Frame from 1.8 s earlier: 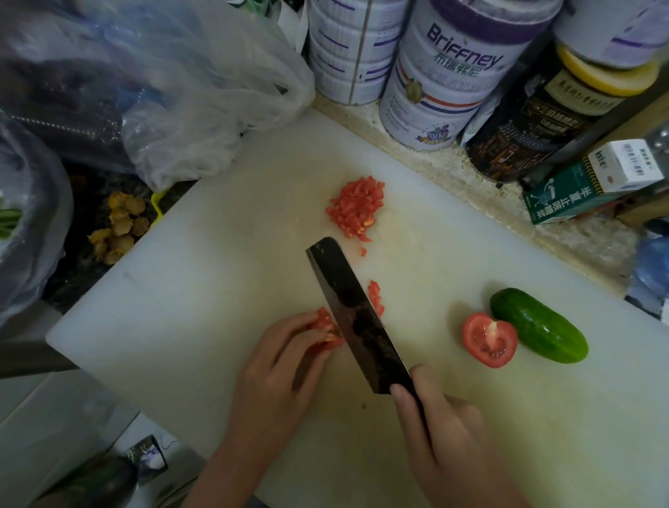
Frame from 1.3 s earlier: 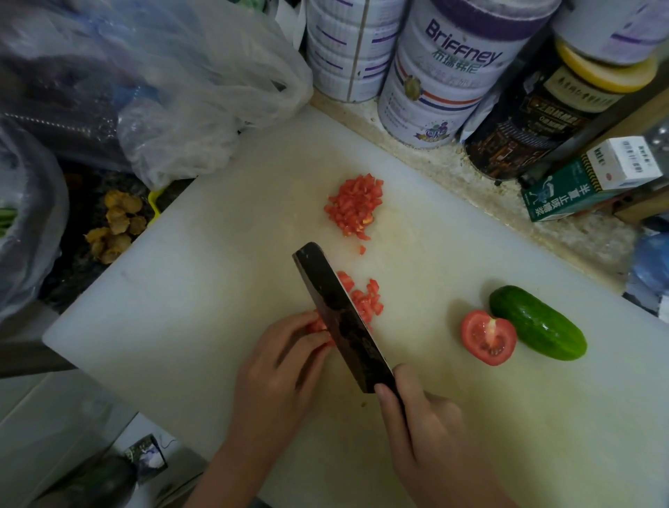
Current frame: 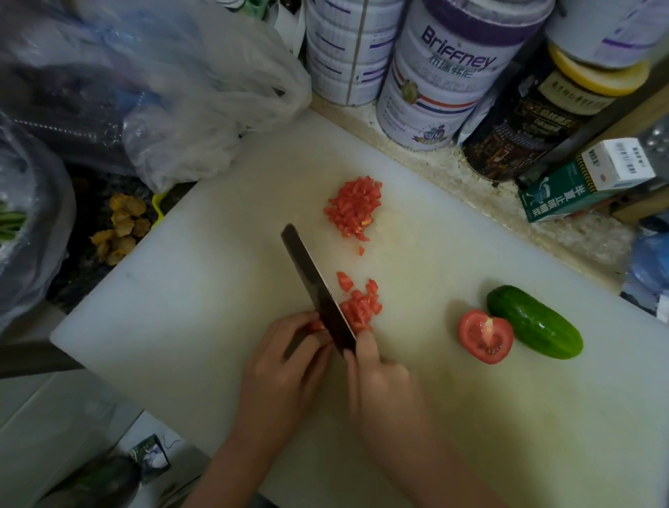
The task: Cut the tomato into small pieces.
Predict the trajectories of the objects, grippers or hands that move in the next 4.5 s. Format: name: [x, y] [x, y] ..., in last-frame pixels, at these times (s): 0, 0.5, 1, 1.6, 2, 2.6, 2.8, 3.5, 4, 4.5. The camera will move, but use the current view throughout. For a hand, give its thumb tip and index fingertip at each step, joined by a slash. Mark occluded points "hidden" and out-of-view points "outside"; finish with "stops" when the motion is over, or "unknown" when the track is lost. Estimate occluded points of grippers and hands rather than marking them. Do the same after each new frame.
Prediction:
black kitchen cleaver: [322, 295] [338, 317] [341, 308] [340, 320] [335, 319] [327, 322] [324, 321] [331, 333] [329, 315] [338, 299]
bunch of tomato strips and pieces: [353, 312] [355, 311] [356, 307] [321, 335] [354, 316] [352, 318] [351, 319] [352, 315] [354, 313] [317, 328]
left hand: [324, 342]/[321, 336] [323, 341]/[318, 337] [325, 340]/[319, 338] [315, 347]/[312, 324] [316, 347]/[313, 331] [316, 347]/[311, 333] [315, 348]/[312, 336] [312, 345]/[311, 339] [314, 343]/[311, 330] [318, 349]/[317, 323]
right hand: [347, 350]/[355, 345] [358, 372]/[366, 373] [363, 360]/[369, 370] [370, 383]/[384, 405] [365, 387]/[372, 386] [358, 379]/[365, 384] [354, 380]/[360, 384] [350, 385]/[361, 386] [347, 367]/[351, 362] [361, 373]/[367, 375]

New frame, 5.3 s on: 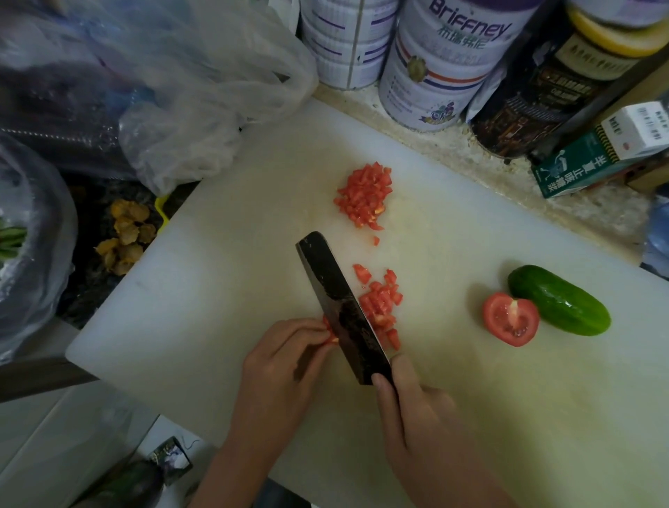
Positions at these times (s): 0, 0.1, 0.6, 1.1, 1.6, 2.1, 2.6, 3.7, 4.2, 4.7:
black kitchen cleaver: [345, 311] [343, 311] [327, 288] [337, 307] [353, 277] [355, 311] [328, 287] [328, 300] [309, 300] [303, 281]
bunch of tomato strips and pieces: [374, 309] [373, 309] [375, 308] [375, 311] [335, 322] [379, 307] [375, 309] [373, 310] [366, 310] [372, 305]
left hand: [330, 341]/[329, 335] [329, 342]/[328, 336] [321, 341]/[319, 335] [320, 340]/[318, 334] [319, 338]/[308, 327] [324, 342]/[326, 336] [327, 340]/[327, 341] [305, 336]/[312, 324] [300, 337]/[305, 326] [307, 347]/[301, 328]
right hand: [371, 376]/[377, 374] [371, 370]/[373, 373] [351, 343]/[360, 345] [359, 362]/[366, 362] [380, 341]/[384, 356] [376, 387]/[385, 396] [350, 346]/[359, 344] [351, 366]/[355, 360] [335, 358]/[339, 370] [329, 327]/[335, 334]

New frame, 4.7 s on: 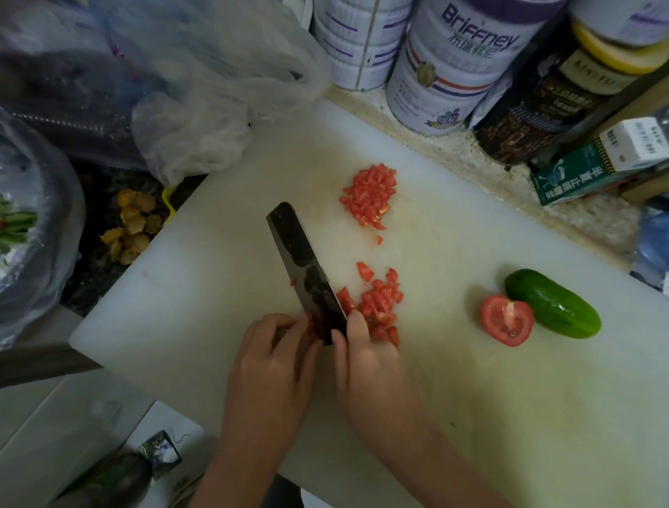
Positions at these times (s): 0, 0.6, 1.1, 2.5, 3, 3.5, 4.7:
black kitchen cleaver: [308, 277] [344, 320] [401, 317] [431, 328] [459, 343] [452, 354] [404, 331]
bunch of tomato strips and pieces: [374, 302] [373, 305] [350, 315] [390, 315] [381, 312] [390, 316] [376, 306]
left hand: [310, 340]/[304, 322] [305, 325]/[308, 323] [315, 320]/[315, 300] [380, 291]/[386, 269] [376, 338]/[377, 326] [389, 340]/[371, 333] [376, 338]/[373, 336]
right hand: [334, 322]/[337, 330] [374, 383]/[382, 377] [425, 393]/[436, 403] [442, 394]/[439, 380] [472, 410]/[463, 427] [459, 426]/[454, 450] [404, 394]/[410, 414]

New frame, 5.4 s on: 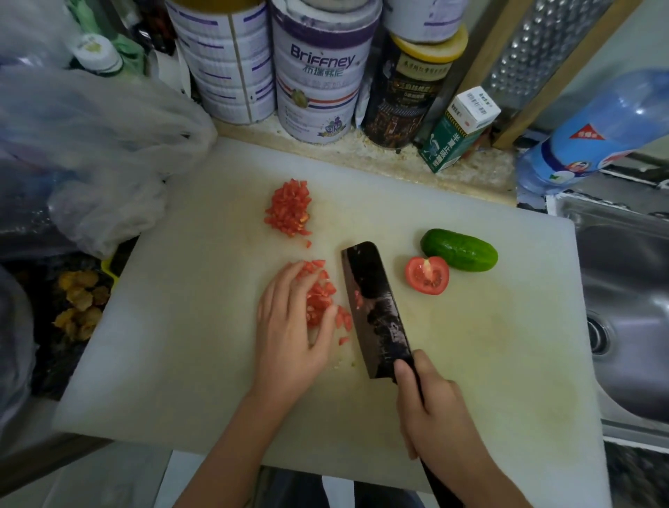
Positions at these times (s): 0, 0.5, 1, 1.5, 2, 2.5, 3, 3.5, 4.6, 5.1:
black kitchen cleaver: [376, 313] [374, 290] [369, 294] [362, 314] [336, 305] [318, 217] [351, 197] [310, 292] [292, 267] [308, 212]
bunch of tomato strips and pieces: [322, 299] [331, 306] [328, 304] [335, 309] hidden hidden hidden [290, 214] [290, 214] [293, 224]
left hand: [330, 304]/[317, 273] [318, 305]/[327, 283] [322, 265]/[319, 246] [326, 279]/[324, 261] [326, 276]/[327, 257] [305, 190]/[305, 174] [306, 196]/[305, 182] [213, 240]/[214, 217] [200, 295]/[199, 270] [230, 281]/[225, 256]
right hand: [395, 364]/[398, 380] [397, 338]/[407, 363] [387, 340]/[393, 345] [364, 366]/[367, 357] [339, 343]/[323, 360] [325, 250]/[320, 275] [367, 230]/[362, 251] [359, 312]/[371, 323] [343, 260]/[352, 265] [359, 209]/[371, 214]

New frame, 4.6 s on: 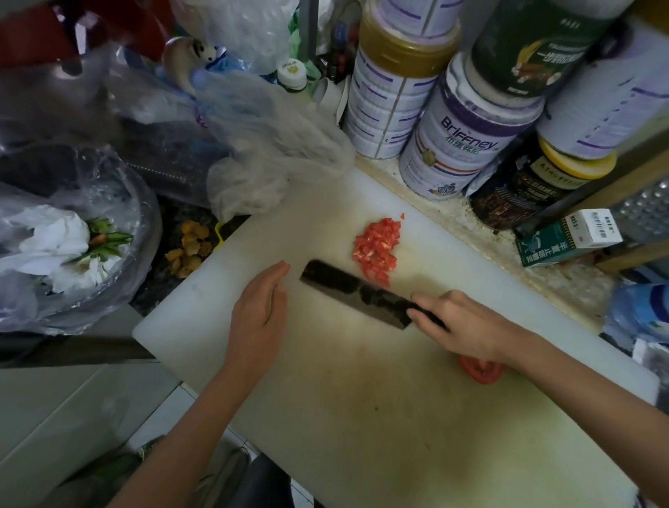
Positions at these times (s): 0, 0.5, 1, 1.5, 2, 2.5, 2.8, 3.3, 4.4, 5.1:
black kitchen cleaver: [361, 295] [395, 255] [421, 225] [439, 246] [511, 361] [577, 428] [590, 426] [553, 426] [467, 387] [461, 389]
tomato half: [481, 367] [481, 367] [481, 367] [481, 367] [481, 367] [489, 361] [488, 360] [445, 371] [430, 383] [424, 376]
left hand: [281, 285]/[287, 263] [306, 283]/[310, 261] [361, 281]/[350, 274] [359, 283]/[355, 283] [422, 351]/[429, 325] [501, 384]/[463, 327] [502, 370]/[462, 313] [438, 393]/[432, 339] [441, 406]/[424, 354] [426, 395]/[428, 355]
right hand: [409, 311]/[414, 318] [442, 272]/[451, 281] [452, 252]/[457, 256] [472, 282]/[480, 291] [521, 425]/[525, 444] [579, 494]/outside [605, 494]/[598, 504] [575, 496]/outside [487, 463]/[480, 467] [479, 458]/[470, 467]

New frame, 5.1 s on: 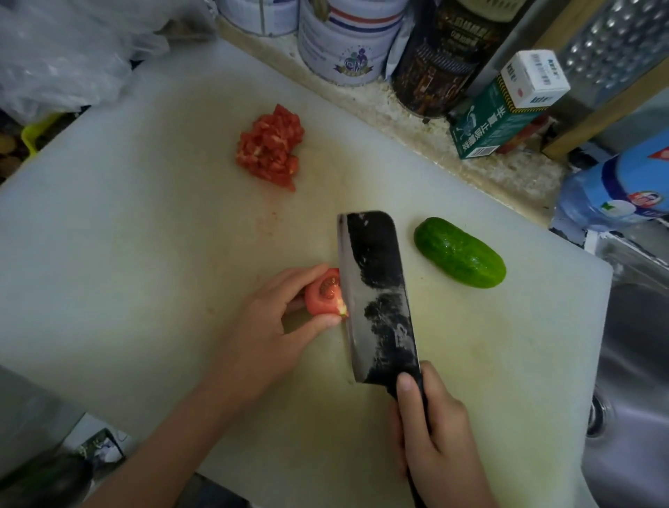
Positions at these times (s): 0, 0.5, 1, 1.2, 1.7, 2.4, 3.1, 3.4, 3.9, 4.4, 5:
black kitchen cleaver: [378, 302] [387, 303] [369, 325] [354, 298] [363, 287] [390, 308] [377, 296] [379, 307] [380, 326] [383, 313] [384, 313]
tomato half: [327, 293] [333, 295] [339, 299] [343, 301] [329, 298] [336, 290] [330, 285] [329, 283] [330, 281] [341, 268] hidden
left hand: [340, 320]/[337, 268] [344, 330]/[337, 269] [340, 333]/[342, 283] [339, 333]/[340, 286] [341, 328]/[338, 278] [333, 321]/[343, 268] [332, 310]/[333, 252] [330, 302]/[331, 248] [327, 289]/[327, 239] [342, 304]/[338, 288] [322, 316]/[333, 300]
right hand: [400, 383]/[393, 397] [408, 397]/[408, 411] [399, 407]/[389, 415] [383, 372]/[383, 382] [376, 373]/[376, 378] [415, 397]/[412, 413] [393, 368]/[385, 386] [399, 384]/[378, 385] [409, 400]/[389, 405] [422, 399]/[408, 396] [413, 364]/[423, 395]

